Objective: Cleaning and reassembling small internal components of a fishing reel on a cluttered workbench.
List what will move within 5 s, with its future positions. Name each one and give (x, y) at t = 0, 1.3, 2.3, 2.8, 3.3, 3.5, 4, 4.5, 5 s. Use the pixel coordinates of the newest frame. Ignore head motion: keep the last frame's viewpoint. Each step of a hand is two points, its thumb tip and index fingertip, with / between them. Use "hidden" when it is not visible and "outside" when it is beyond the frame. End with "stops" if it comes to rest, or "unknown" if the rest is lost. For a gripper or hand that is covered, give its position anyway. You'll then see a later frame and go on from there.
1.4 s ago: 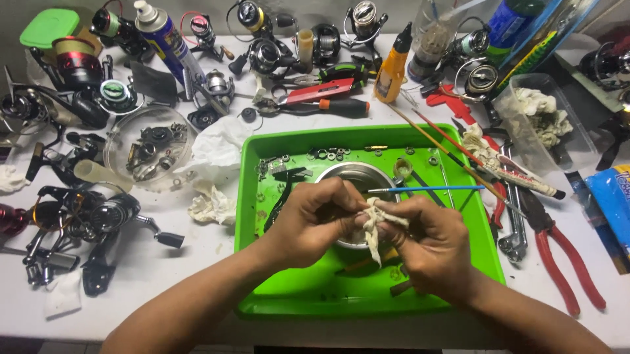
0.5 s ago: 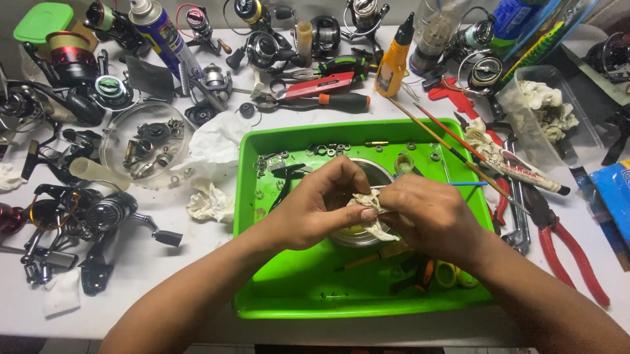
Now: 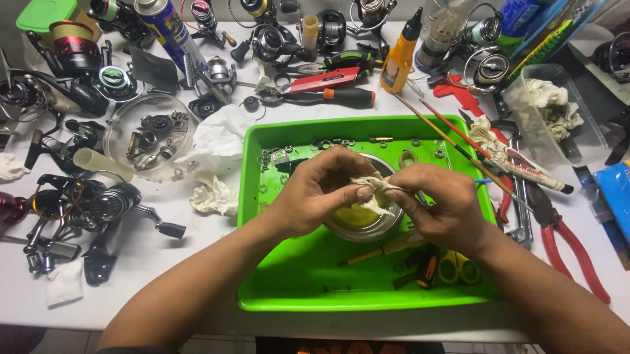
crumpled white tissue: (373, 192) (379, 203) (387, 209) (384, 209) (379, 205) (381, 207) (380, 204) (382, 194) (380, 199)
left hand: (368, 192)/(370, 170) (371, 215)/(372, 190) (371, 213)/(375, 196) (374, 226)/(374, 199) (374, 228)/(370, 202) (375, 220)/(369, 207) (377, 221)/(382, 200) (376, 216)/(373, 198) (382, 220)/(380, 205)
right hand: (391, 190)/(384, 188) (385, 208)/(384, 213) (389, 214)/(393, 203) (392, 217)/(391, 212) (385, 217)/(389, 208) (385, 210)/(384, 206) (388, 220)/(389, 211) (381, 211)/(384, 206) (384, 215)/(381, 210)

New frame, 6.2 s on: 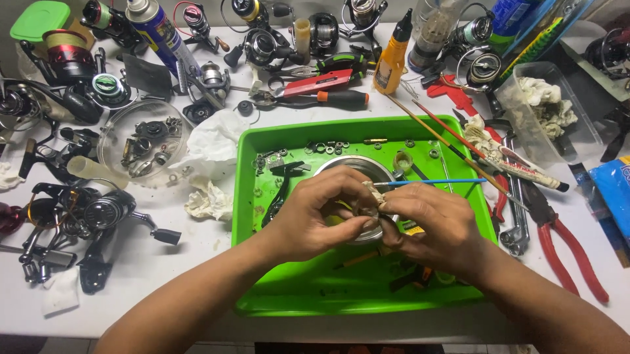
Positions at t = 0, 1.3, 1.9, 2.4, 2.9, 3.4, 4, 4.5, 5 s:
crumpled white tissue: (374, 197) (370, 208) (374, 222) (371, 228) (375, 226) (376, 224) (359, 193) (359, 193) (356, 188)
blue-handled paintbrush: (423, 182) (423, 182) (423, 182) (423, 182) (423, 182) (423, 182) (416, 182) (419, 169) (401, 170)
left hand: (373, 220)/(373, 203) (360, 212)/(367, 207) (369, 227)/(372, 210) (363, 224)/(366, 210) (376, 242)/(382, 214) (367, 226)/(380, 218) (347, 198)/(355, 182) (353, 199)/(356, 183) (348, 194)/(349, 179)
right hand: (376, 218)/(374, 209) (375, 218)/(375, 211) (380, 219)/(386, 216) (378, 220)/(384, 222) (378, 218)/(385, 218) (374, 222)/(383, 228) (430, 189)/(435, 179) (420, 217)/(429, 204) (423, 218)/(423, 198)

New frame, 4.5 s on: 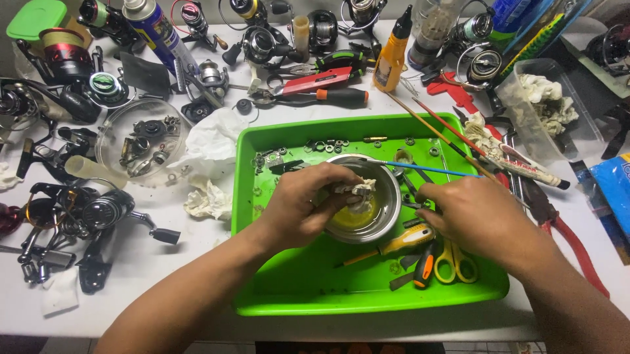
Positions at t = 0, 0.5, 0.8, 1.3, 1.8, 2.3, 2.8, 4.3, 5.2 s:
crumpled white tissue: (358, 192) (356, 187) (356, 189) (373, 231) (384, 234) (374, 229) (365, 218) (364, 228) (366, 224)
blue-handled paintbrush: (418, 167) (389, 165) stops
left hand: (352, 199)/(355, 182) (348, 193)/(349, 178) (349, 194)/(351, 178) (368, 232)/(373, 223) (379, 251)/(382, 240) (364, 235)/(374, 229) (361, 217)/(367, 204) stops
right hand: (420, 216)/(429, 202) (423, 217)/(423, 197) (420, 213)/(428, 203) (416, 209)/(416, 204) (414, 207)/(410, 194) (408, 188)/(403, 182) (391, 205)/(382, 195) (382, 221)/(375, 206) (383, 216)/(376, 202)

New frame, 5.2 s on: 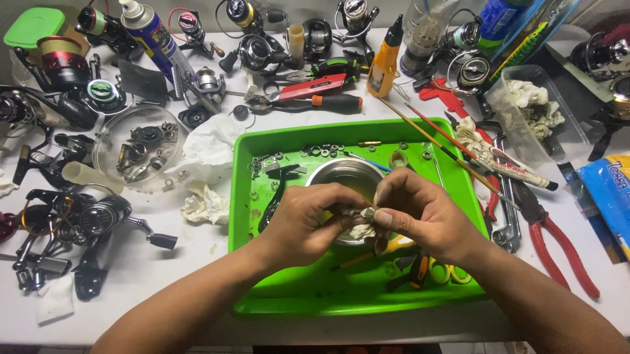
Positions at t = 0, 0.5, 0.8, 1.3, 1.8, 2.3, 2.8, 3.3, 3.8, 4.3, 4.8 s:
right hand: (377, 216)/(371, 203) (380, 218)/(371, 200) (381, 218)/(370, 198) (382, 219)/(371, 198) (382, 215)/(372, 195) (395, 209)/(388, 185) (385, 216)/(381, 204) (381, 219)/(375, 204) (379, 221)/(373, 205) (380, 220)/(372, 201) (380, 220)/(370, 200)

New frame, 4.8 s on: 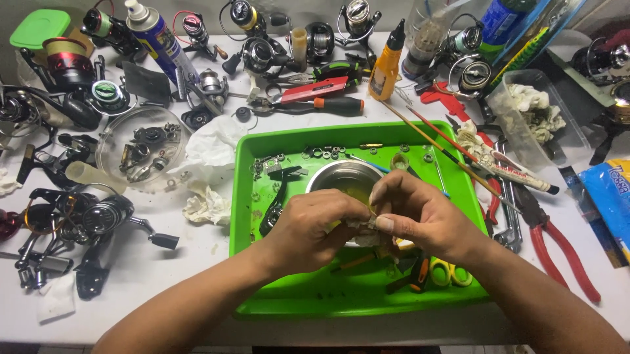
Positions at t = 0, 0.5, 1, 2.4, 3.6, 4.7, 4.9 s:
crumpled white tissue: (364, 231) (363, 230) (363, 230) (364, 234) (357, 222) (367, 218) (365, 217)
small metal reel part: (371, 223) (372, 222) (372, 221) (372, 226) (364, 211) (369, 206) (369, 205)
left hand: (364, 220)/(373, 218) (361, 219)/(372, 216) (360, 220)/(368, 216) (364, 224)/(370, 221) (358, 215)/(358, 204) (366, 213)/(365, 222) (370, 213)/(365, 220)
right hand: (381, 222)/(371, 202) (383, 222)/(373, 202) (382, 223)/(370, 201) (384, 226)/(368, 196) (398, 206)/(390, 175) (379, 206)/(369, 196) (378, 209)/(368, 196)

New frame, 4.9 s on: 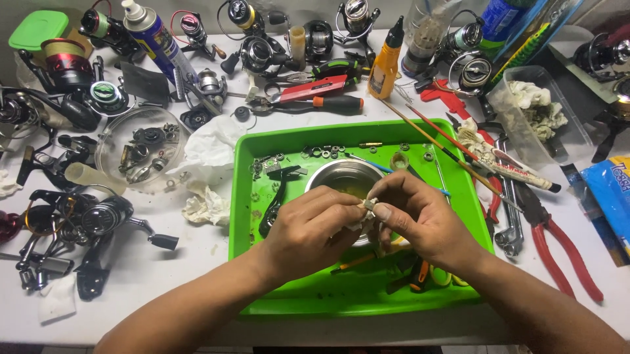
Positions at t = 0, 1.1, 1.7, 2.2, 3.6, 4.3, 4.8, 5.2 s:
right hand: (377, 208)/(367, 196) (378, 209)/(377, 205) (377, 210)/(375, 204) (378, 209)/(374, 200) (378, 208)/(375, 202) (377, 209)/(374, 202) (380, 209)/(377, 202) (379, 207)/(375, 195)

